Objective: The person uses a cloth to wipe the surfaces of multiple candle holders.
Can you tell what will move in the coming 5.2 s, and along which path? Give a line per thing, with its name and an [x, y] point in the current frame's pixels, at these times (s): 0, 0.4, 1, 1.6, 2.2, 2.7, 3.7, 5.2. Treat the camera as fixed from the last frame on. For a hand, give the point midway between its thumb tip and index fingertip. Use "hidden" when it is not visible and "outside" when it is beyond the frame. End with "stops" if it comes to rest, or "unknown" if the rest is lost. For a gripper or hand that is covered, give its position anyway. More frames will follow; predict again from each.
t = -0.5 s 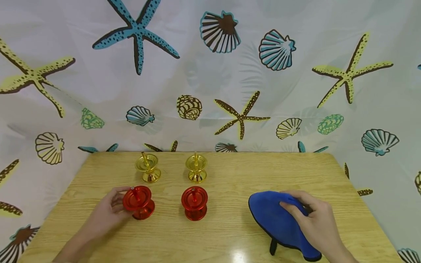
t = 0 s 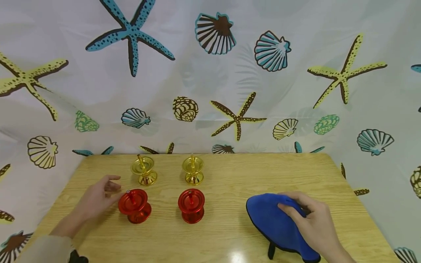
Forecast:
gold candle holder: [145, 171] [145, 171] [145, 170] [139, 170] [132, 161] [141, 162] [203, 195] [221, 221]
blue cloth with black trim: [279, 224] [278, 223] [274, 226] [277, 224] [277, 223] [273, 219] [259, 211] [245, 213]
left hand: [122, 180] [131, 169] [142, 163] [135, 162] [130, 156] [139, 156] [196, 186] [220, 212]
right hand: [260, 194] [259, 194] [254, 196] [257, 195] [258, 194] [256, 190] [243, 183] [226, 220]

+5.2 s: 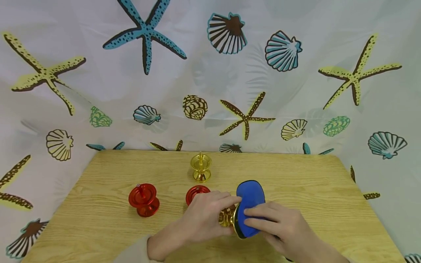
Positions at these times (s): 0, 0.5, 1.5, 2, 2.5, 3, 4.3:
blue cloth with black trim: [253, 210] [265, 235] [256, 212] [262, 229] [260, 225] [258, 229] [257, 221]
right hand: [233, 216] [237, 209] [233, 217] [232, 210] [243, 215] [234, 213] [236, 212]

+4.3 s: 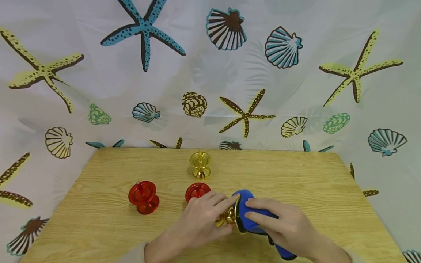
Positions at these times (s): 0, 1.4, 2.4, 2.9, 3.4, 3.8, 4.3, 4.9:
gold candle holder: [230, 215] [230, 209] [226, 204] [229, 208] stops
blue cloth with black trim: [257, 218] [259, 223] [253, 218] [260, 226] [257, 218] [254, 221] [252, 236] [254, 223]
left hand: [223, 204] [223, 197] [221, 193] [222, 196] stops
right hand: [235, 209] [236, 206] [231, 209] [244, 201] [245, 199] [233, 203] [228, 200] [238, 210]

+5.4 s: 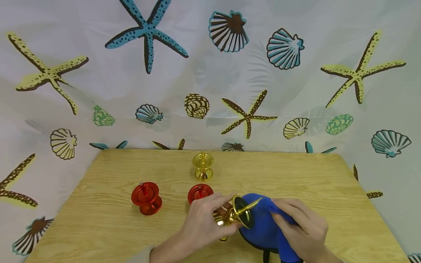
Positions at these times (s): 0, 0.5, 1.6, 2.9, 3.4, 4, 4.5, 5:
gold candle holder: [233, 215] [233, 215] [236, 203] [234, 202] [235, 203] [236, 200] [235, 198] [235, 202]
left hand: [226, 201] [227, 202] [224, 187] [224, 188] [225, 190] [225, 186] [224, 184] [228, 189]
right hand: [256, 199] [245, 204] [244, 195] [236, 194] [237, 196] [245, 194] [238, 191] [233, 190]

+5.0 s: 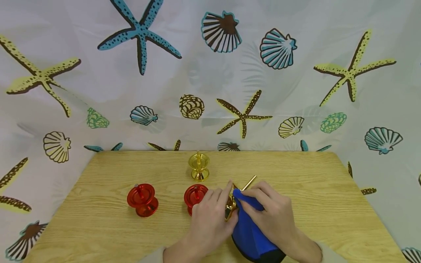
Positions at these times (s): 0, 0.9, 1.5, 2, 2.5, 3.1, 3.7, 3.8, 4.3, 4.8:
gold candle holder: [230, 202] [231, 200] [227, 199] [238, 210] [242, 218] [246, 225] [239, 218] stops
blue cloth with black trim: [253, 231] [255, 223] [260, 223] [265, 208] [263, 210] [259, 210] [256, 201] [257, 201] [253, 201] [257, 210]
left hand: [223, 190] [221, 187] [218, 192] [224, 203] [230, 210] [232, 215] [226, 210] stops
right hand: [227, 190] [241, 197] [250, 190] [250, 179] [243, 189] [241, 204] [237, 217] [237, 218] [235, 214] [230, 200]

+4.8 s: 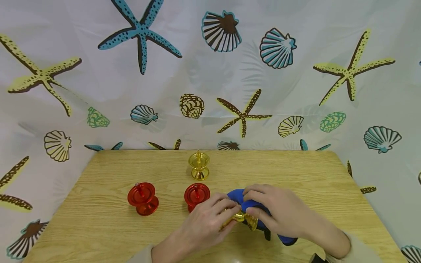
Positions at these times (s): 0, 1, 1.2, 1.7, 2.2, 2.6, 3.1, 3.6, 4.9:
gold candle holder: [241, 218] [238, 215] [237, 214] [237, 214] [241, 218] [242, 220] [233, 209] [224, 185] [233, 194]
blue cloth with black trim: [257, 208] [250, 199] [255, 198] [248, 198] [264, 223] [267, 222] [264, 209] [252, 208] [249, 218]
left hand: [226, 208] [226, 208] [225, 206] [225, 206] [226, 210] [227, 212] [221, 201] [216, 180] [221, 177]
right hand: [230, 199] [232, 208] [234, 213] [229, 207] [229, 196] [232, 192] [244, 176] [242, 174] [234, 186]

